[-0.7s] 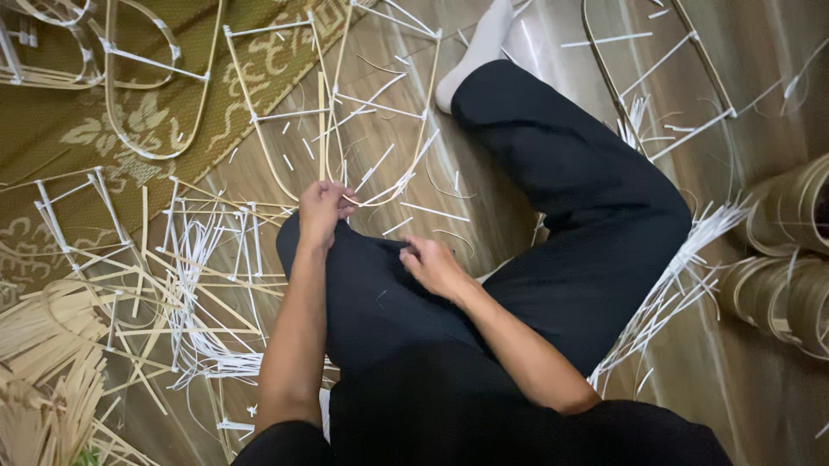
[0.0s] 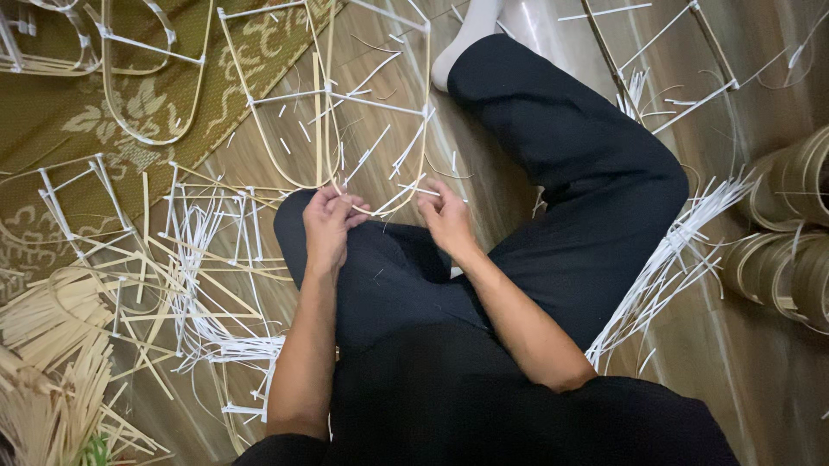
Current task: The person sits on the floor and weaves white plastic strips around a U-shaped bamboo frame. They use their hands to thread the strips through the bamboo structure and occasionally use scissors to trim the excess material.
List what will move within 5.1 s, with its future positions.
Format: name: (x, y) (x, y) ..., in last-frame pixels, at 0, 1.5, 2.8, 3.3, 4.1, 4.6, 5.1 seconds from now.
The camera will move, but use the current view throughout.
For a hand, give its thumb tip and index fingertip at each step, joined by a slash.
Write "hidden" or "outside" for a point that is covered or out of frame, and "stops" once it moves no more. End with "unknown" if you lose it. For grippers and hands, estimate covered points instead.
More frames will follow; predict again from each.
U-shaped bamboo frame with white crossbars: (378, 98) (349, 81) (414, 102) (404, 108) (394, 123) stops
stacked pair of U-shaped bamboo frames: (236, 227) (236, 227) (236, 227) (236, 227) (236, 227) (225, 227) (187, 212)
left hand: (346, 195)/(346, 190) (330, 216)/(331, 208) (399, 199)/(400, 188) (287, 249)/(285, 241) (313, 230)/(313, 226) (310, 232)/(309, 223) (219, 244)/(218, 230)
right hand: (420, 200)/(424, 181) (430, 182)/(426, 169) (429, 231)/(429, 218) (449, 242)/(448, 231) (443, 247)/(443, 239) (441, 245)/(443, 236) (436, 241)/(437, 230)

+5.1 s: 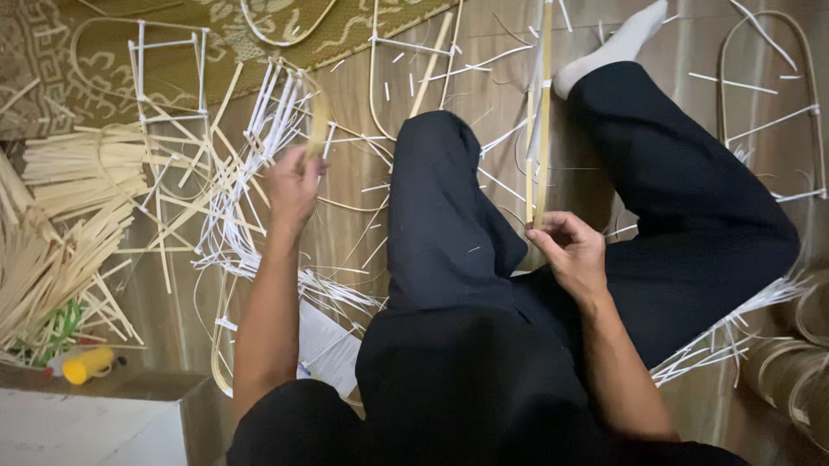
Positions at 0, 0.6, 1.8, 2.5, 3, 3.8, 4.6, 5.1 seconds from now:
U-shaped bamboo frame with white crossbars: (540, 101) (569, 128) (621, 93) (597, 89) (560, 31) (591, 67) stops
stacked pair of U-shaped bamboo frames: (291, 116) (463, 110) (389, 107) (366, 126) (372, 142) (418, 155) (567, 163) (604, 167)
left hand: (315, 158)/(319, 144) (386, 150)/(399, 137) (248, 177)/(254, 158) (224, 188)/(230, 192) (229, 218)/(236, 210) (381, 210)/(390, 208) (515, 177)/(516, 194) (571, 163)/(564, 180)
right hand: (531, 232)/(535, 223) (563, 211)/(564, 191) (579, 213)/(581, 197) (570, 196)/(576, 181) (542, 116)/(548, 105) (499, 121)/(481, 103) (674, 109)/(696, 112) (667, 136)/(698, 140)

